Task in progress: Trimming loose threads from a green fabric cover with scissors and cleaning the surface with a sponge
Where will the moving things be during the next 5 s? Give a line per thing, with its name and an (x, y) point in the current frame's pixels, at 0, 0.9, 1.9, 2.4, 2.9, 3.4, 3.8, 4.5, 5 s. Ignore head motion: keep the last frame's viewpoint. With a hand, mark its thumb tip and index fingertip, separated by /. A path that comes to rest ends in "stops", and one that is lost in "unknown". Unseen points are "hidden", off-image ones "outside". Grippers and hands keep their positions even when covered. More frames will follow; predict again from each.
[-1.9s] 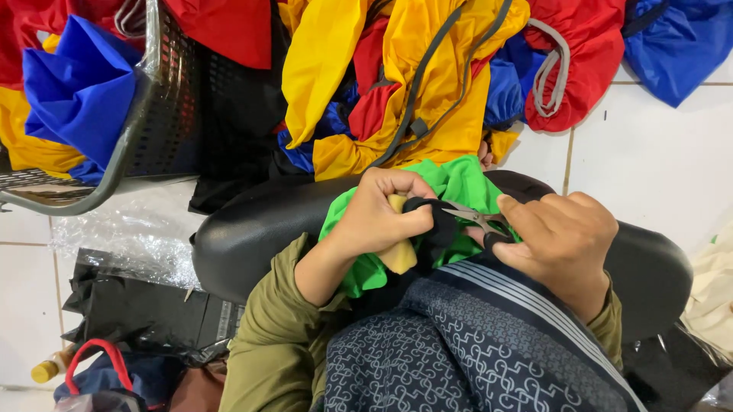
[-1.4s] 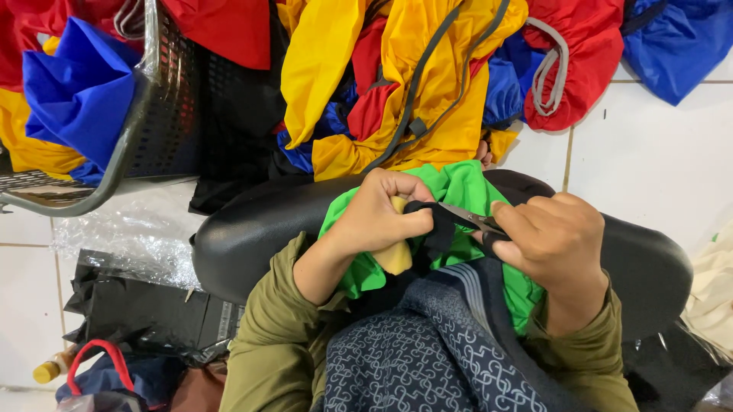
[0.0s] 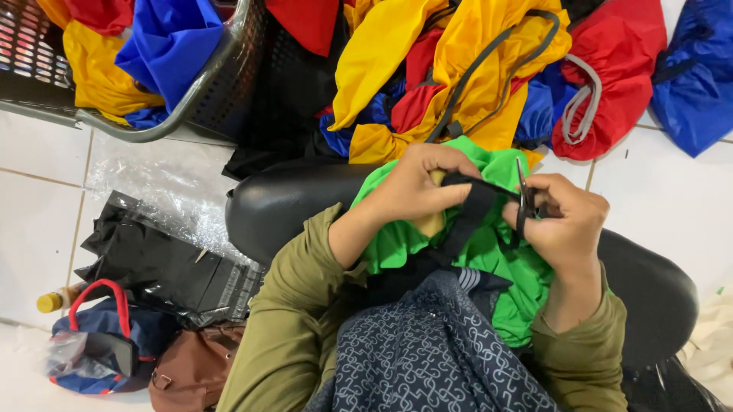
green fabric cover with black trim: (472, 235) (464, 308) (420, 379) (418, 391) (445, 411) (447, 408) (452, 406) (416, 317) (422, 271)
black-handled scissors: (525, 200) (461, 317) (571, 375) outside outside (471, 408) outside (474, 293) (488, 258)
small yellow sponge: (431, 215) (367, 356) outside outside outside outside outside (276, 331) (228, 266)
left hand: (479, 187)/(475, 189) (416, 313)/(434, 298) (395, 411)/outside (394, 396)/(384, 399) (409, 409)/(385, 406) (416, 408)/outside (413, 390)/(383, 401) (310, 286)/(304, 260) (211, 263)/(192, 251)
right hand: (514, 204)/(525, 183) (426, 321)/(444, 309) (552, 377)/(539, 391) outside outside (474, 403)/(501, 410) (454, 407)/(515, 393) (455, 294)/(470, 284) (478, 266)/(488, 256)

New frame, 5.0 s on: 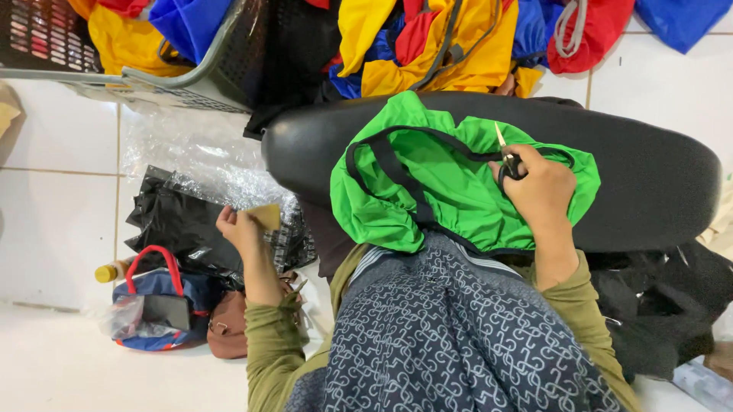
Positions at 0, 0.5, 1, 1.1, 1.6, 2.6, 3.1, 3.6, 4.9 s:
green fabric cover with black trim: (447, 183) (452, 184) (488, 170) (480, 150) (453, 91) (458, 61) (455, 50) (461, 55) (442, 70)
black-handled scissors: (506, 157) (506, 158) (643, 113) (631, 101) (557, 25) (511, 30) (551, 17) (576, 16) (578, 11)
small yellow sponge: (265, 216) (275, 232) stops
left hand: (249, 216)/(229, 208) (250, 185)/(227, 174) (532, 145)/(510, 107) (521, 133)/(509, 94) outside outside outside outside outside
right hand: (498, 167)/(506, 154) (508, 173)/(509, 158) (600, 131)/(599, 125) (595, 118)/(596, 111) (534, 44)/(536, 44) (488, 46)/(501, 27) (530, 34)/(539, 14) (544, 42)/(542, 42) (549, 32)/outside

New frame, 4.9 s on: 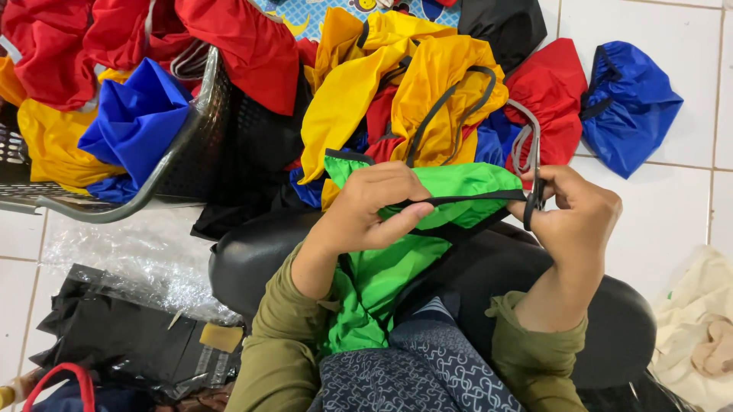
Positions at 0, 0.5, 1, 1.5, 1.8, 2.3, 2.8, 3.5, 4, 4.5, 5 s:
green fabric cover with black trim: (401, 246) (385, 260) (384, 294) (396, 272) (425, 361) outside outside outside outside outside outside
black-handled scissors: (535, 189) (508, 180) (503, 210) (505, 217) (588, 337) outside outside outside outside outside outside
left hand: (431, 204)/(426, 208) (407, 182)/(408, 185) (435, 263)/(432, 250) (400, 237)/(401, 230) outside outside outside outside outside outside outside
right hand: (509, 199)/(530, 175) (491, 196)/(501, 185) (485, 228)/(494, 219) (489, 222)/(497, 214) (553, 335)/(578, 315) outside outside outside outside outside outside

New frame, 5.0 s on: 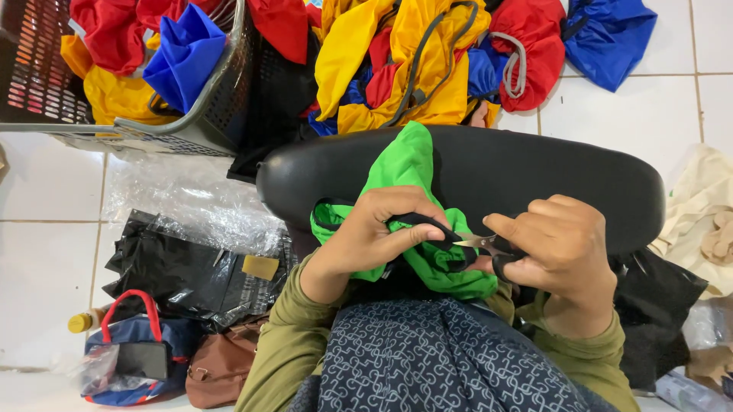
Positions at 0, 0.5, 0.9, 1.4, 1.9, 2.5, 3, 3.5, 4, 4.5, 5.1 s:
green fabric cover with black trim: (410, 200) (405, 201) (405, 199) (405, 197) (400, 196) (417, 199) (420, 183) (412, 183) (402, 183) stops
black-handled scissors: (488, 244) (481, 246) (477, 238) (471, 233) (517, 219) (537, 190) (567, 233) (546, 234) (484, 244) (479, 238) (482, 233)
left hand: (442, 233)/(447, 229) (438, 231)/(446, 227) (435, 225)/(441, 223) (434, 221)/(440, 214) (416, 199)/(418, 192) (398, 196)/(400, 200) (380, 209)/(379, 201) (400, 217)/(410, 208) (434, 222)/(432, 219) (435, 218)/(428, 217) (432, 218)/(429, 214)
right hand: (484, 235)/(493, 226) (473, 243)/(489, 232) (503, 225)/(487, 225) (490, 227)/(471, 214) (467, 237)/(487, 209) (519, 200)/(519, 181) (550, 223)/(554, 207) (513, 220)/(531, 213) (493, 233)/(500, 228) (504, 226)/(500, 227) (496, 225)/(496, 222)

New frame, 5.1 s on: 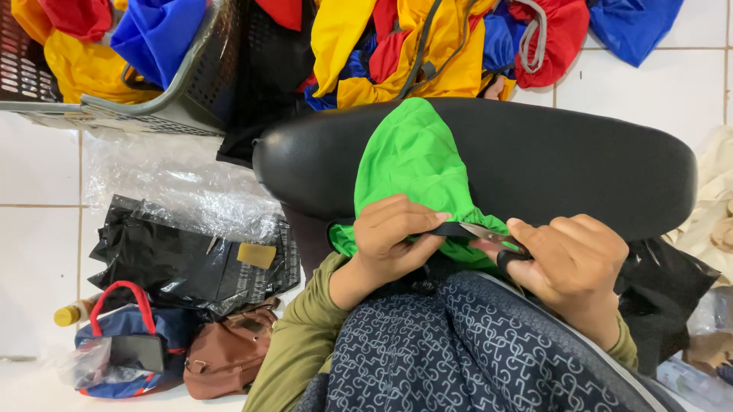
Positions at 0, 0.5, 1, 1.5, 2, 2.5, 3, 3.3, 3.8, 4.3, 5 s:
black-handled scissors: (499, 239) (505, 242) (490, 243) (492, 259) (491, 252) (492, 251) (488, 254) (515, 247) (494, 250) (506, 247) (500, 251)
right hand: (516, 231)/(515, 227) (480, 253)/(526, 231) (467, 252)/(504, 233) (458, 298)/(497, 250) (457, 282)/(505, 243) (460, 278)/(510, 250) (453, 290)/(501, 244) (474, 263)/(527, 233) (463, 271)/(506, 239) (465, 273)/(520, 232) (471, 269)/(515, 248)

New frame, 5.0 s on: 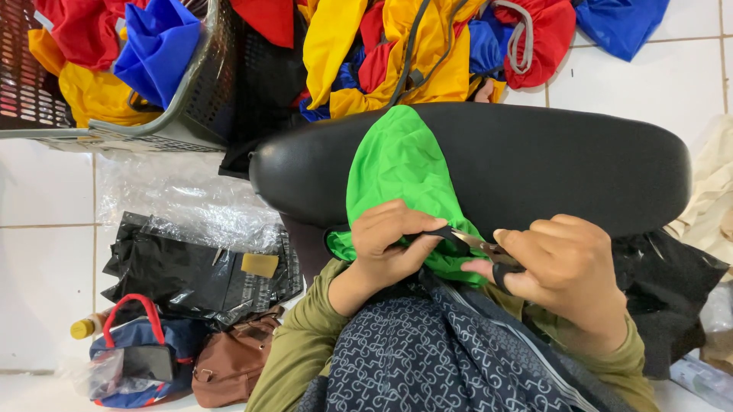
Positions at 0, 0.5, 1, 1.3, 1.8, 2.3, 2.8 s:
green fabric cover with black trim: (403, 189) (402, 189) (404, 191) (400, 192) (401, 192) (386, 195) (386, 195)
black-handled scissors: (490, 250) (494, 247) (503, 236) (486, 238) (531, 219) (442, 212) (314, 218)
left hand: (441, 226)/(443, 224) (436, 224)/(438, 222) (439, 224)/(438, 219) (438, 219)/(433, 215) (414, 202)/(407, 201) (438, 212)/(447, 196) (293, 202)/(318, 207)
right hand: (463, 269)/(504, 245) (454, 282)/(501, 230) (463, 255)/(505, 220) (452, 257)/(490, 222) (487, 219)/(524, 201) (448, 213)/(452, 209) (437, 235)/(445, 222)

